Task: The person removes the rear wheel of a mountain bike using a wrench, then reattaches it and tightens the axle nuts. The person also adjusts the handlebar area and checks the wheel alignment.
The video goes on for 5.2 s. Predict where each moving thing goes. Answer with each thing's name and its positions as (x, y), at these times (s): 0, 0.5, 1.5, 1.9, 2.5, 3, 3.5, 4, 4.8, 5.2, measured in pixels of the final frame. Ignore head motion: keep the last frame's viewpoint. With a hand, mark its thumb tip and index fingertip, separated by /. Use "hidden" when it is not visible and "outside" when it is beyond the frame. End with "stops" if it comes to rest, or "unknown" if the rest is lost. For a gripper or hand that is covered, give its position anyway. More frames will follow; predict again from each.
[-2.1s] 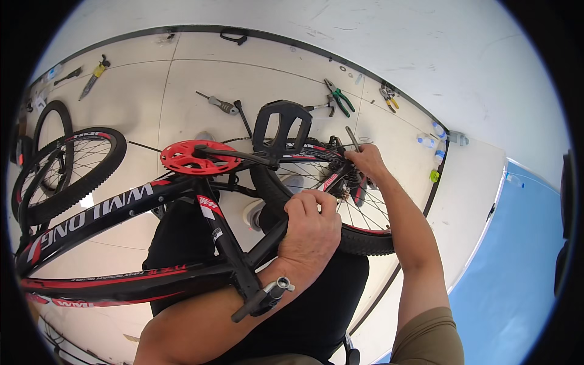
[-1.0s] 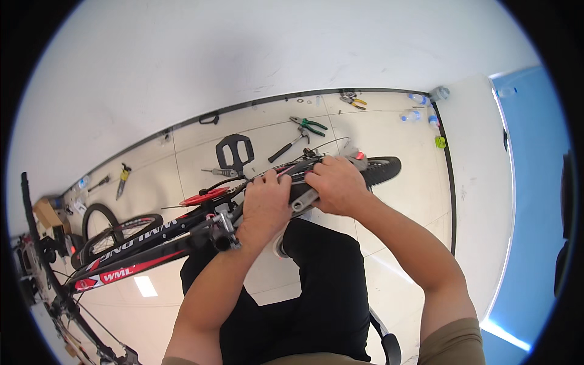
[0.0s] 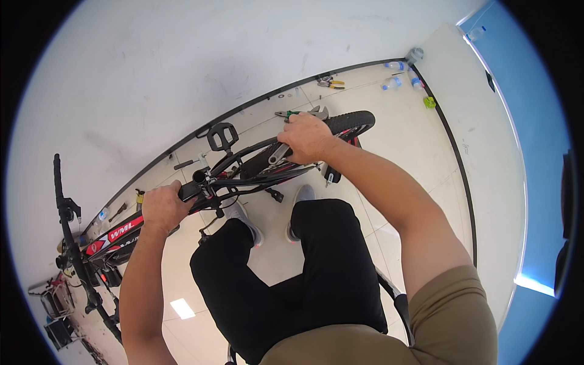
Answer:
silver adjustable wrench: (297, 137) (304, 135) (295, 140) (308, 133) (299, 134) (289, 135) (292, 135) (377, 137) (329, 132) (347, 121)
right hand: (291, 158)/(290, 144) (298, 153)/(297, 140) (288, 157)/(289, 145) (299, 152)/(300, 138) (293, 154)/(294, 140) (286, 155)/(286, 143) (280, 150)/(282, 140) (375, 125)/(365, 140) (330, 146)/(325, 152) (340, 131)/(331, 146)

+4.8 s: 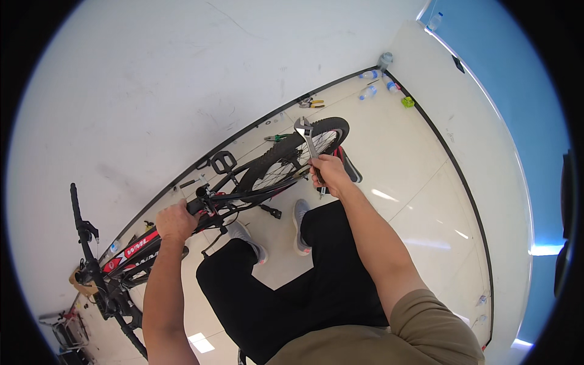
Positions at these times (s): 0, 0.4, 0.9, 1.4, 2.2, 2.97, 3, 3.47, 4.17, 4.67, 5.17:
black and red mountain bike: (182, 221) (180, 224) (183, 222) (184, 222) (172, 236) (176, 227) (176, 226) (175, 228) (180, 231) (187, 223) (190, 221)
bicycle wheel with sprockets: (294, 160) (293, 159) (289, 159) (290, 160) (288, 159) (305, 161) (307, 161) (309, 160) (292, 159) stops
silver adjustable wrench: (310, 146) (322, 134) (305, 132) (317, 133) hidden hidden hidden hidden hidden hidden hidden
left hand: (197, 215)/(184, 212) (198, 217)/(184, 215) (199, 218)/(185, 216) (197, 218)/(184, 216) (197, 223)/(187, 223) (210, 211)/(208, 212) (209, 212)/(208, 212) (209, 214)/(207, 214) (201, 225)/(187, 223) (207, 219)/(194, 209) (212, 215)/(198, 209)
right hand: (312, 159)/(310, 164) (317, 143)/(313, 158) (306, 142)/(305, 164) (307, 142)/(310, 166) (314, 135)/(302, 136) (330, 126)/(327, 130) (331, 125)/(326, 130) (340, 126)/(333, 125) (317, 133)/(310, 131) stops

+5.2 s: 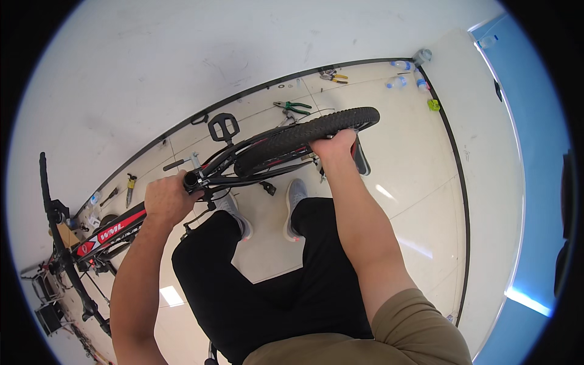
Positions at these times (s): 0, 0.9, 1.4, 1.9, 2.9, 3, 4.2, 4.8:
bicycle wheel with sprockets: (306, 141) (314, 142) (316, 145) (310, 145) (317, 146) (317, 146) (311, 143) (311, 139)
right hand: (343, 122)/(333, 112) (352, 122)/(343, 117) (363, 125)/(355, 121) (357, 124)/(345, 121) (361, 126)/(353, 123) (361, 126)/(353, 123) (352, 123)/(343, 117) (342, 121)/(334, 113)

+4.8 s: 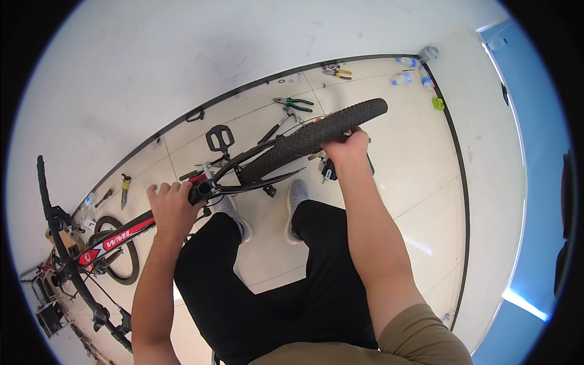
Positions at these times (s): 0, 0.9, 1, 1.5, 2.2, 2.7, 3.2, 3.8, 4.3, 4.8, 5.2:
black and red mountain bike: (178, 205) (177, 209) (177, 211) (170, 203) (170, 200) (173, 216) (175, 212) (167, 211) (133, 251) (172, 241) (150, 208)
bicycle wheel with sprockets: (315, 141) (317, 163) (317, 163) (317, 163) (317, 163) (317, 163) (296, 167) (318, 178) (310, 160) (314, 155) (329, 143)
silver adjustable wrench: hidden (382, 204) (407, 216) hidden hidden (330, 136) (399, 102) (371, 202) (339, 126) (325, 130) (358, 102)
left hand: (199, 202)/(189, 187) (195, 208)/(190, 190) (196, 207)/(191, 190) (205, 190)/(202, 180) (211, 195)/(205, 186) (197, 215)/(193, 195) (194, 210)/(189, 191) (206, 210)/(193, 182) (162, 242)/(141, 233) (168, 331)/(158, 327) (136, 312)/(119, 298)
right hand: (348, 124)/(341, 115) (379, 196)/(378, 188) (396, 197)/(397, 191) (368, 96)/(363, 95) (341, 138)/(343, 134) (317, 150)/(319, 145) (380, 121)/(370, 112) (347, 193)/(351, 178) (331, 138)/(343, 126) (319, 141)/(329, 130) (337, 123)/(343, 112)

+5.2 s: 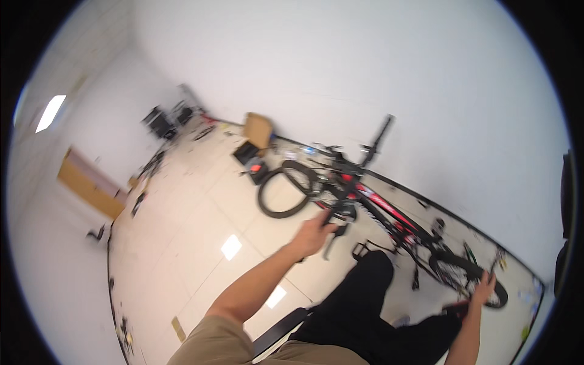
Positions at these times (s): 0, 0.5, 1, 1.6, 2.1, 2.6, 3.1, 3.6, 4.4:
black and red mountain bike: (388, 214) (378, 223) (384, 223) (381, 226) (376, 228) (377, 233) (374, 239) (378, 233) (400, 233)
bicycle wheel with sprockets: (467, 278) (457, 284) (464, 278) (457, 279) (457, 281) (454, 284) (455, 283) (456, 282) (459, 287)
silver adjustable wrench: (493, 269) (484, 272) (471, 291) (453, 313) (463, 314) (473, 313) (478, 312) (478, 305) (423, 249)
left hand: (326, 232)/(320, 215) (324, 228)/(320, 214) (304, 220)/(308, 203) (295, 217)/(294, 207) (291, 226)/(288, 214) (290, 242)/(286, 229) (284, 250)/(281, 239) (290, 250)/(287, 244) (329, 268)/(345, 250)
right hand: (477, 273)/(482, 271) (477, 271)/(484, 270) (479, 289)/(484, 284) (461, 303)/(462, 300) (478, 309)/(474, 302) (482, 308)/(480, 300) (488, 306)/(484, 303) (484, 293)/(484, 289) (419, 243)/(418, 243)

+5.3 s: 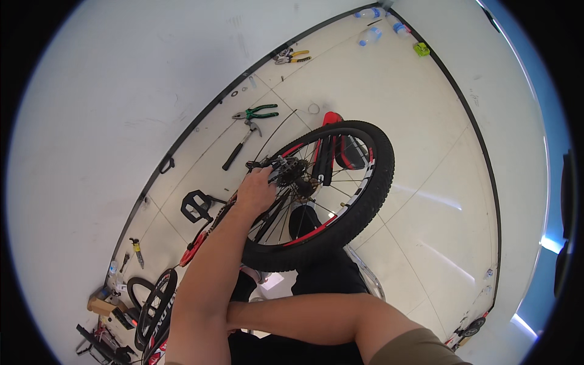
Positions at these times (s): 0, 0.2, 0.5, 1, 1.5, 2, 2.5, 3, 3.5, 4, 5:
black and red mountain bike: (187, 278) (191, 274) (189, 268) (193, 267) (194, 267) (188, 279) (190, 279) (189, 275) (194, 270) (186, 283) (206, 264)
bicycle wheel with sprockets: (306, 190) (306, 190) (306, 190) (306, 190) (306, 190) (306, 190) (306, 190) (306, 190) (307, 191) (305, 191) (276, 146)
silver adjustable wrench: hidden hidden hidden hidden hidden hidden hidden hidden (264, 277) (248, 293) (243, 267)
left hand: (273, 182)/(269, 169) (272, 184)/(271, 179) (272, 186)/(269, 183) (275, 190)/(271, 185) (277, 187)/(273, 184) (290, 180)/(287, 173) (286, 176)/(287, 169) (285, 177)/(281, 164) (286, 239)/(279, 225) (286, 261)/(296, 231) (242, 200)/(234, 195)
right hand: (220, 329)/(221, 334) (210, 328)/(207, 332) (206, 331)/(197, 335) (227, 332)/(221, 334) (228, 333)/(214, 334) (223, 336)/(209, 337) (229, 328)/(214, 327) (220, 326)/(205, 320) (216, 318)/(204, 308) (216, 319)/(205, 307) (235, 298)/(228, 294)

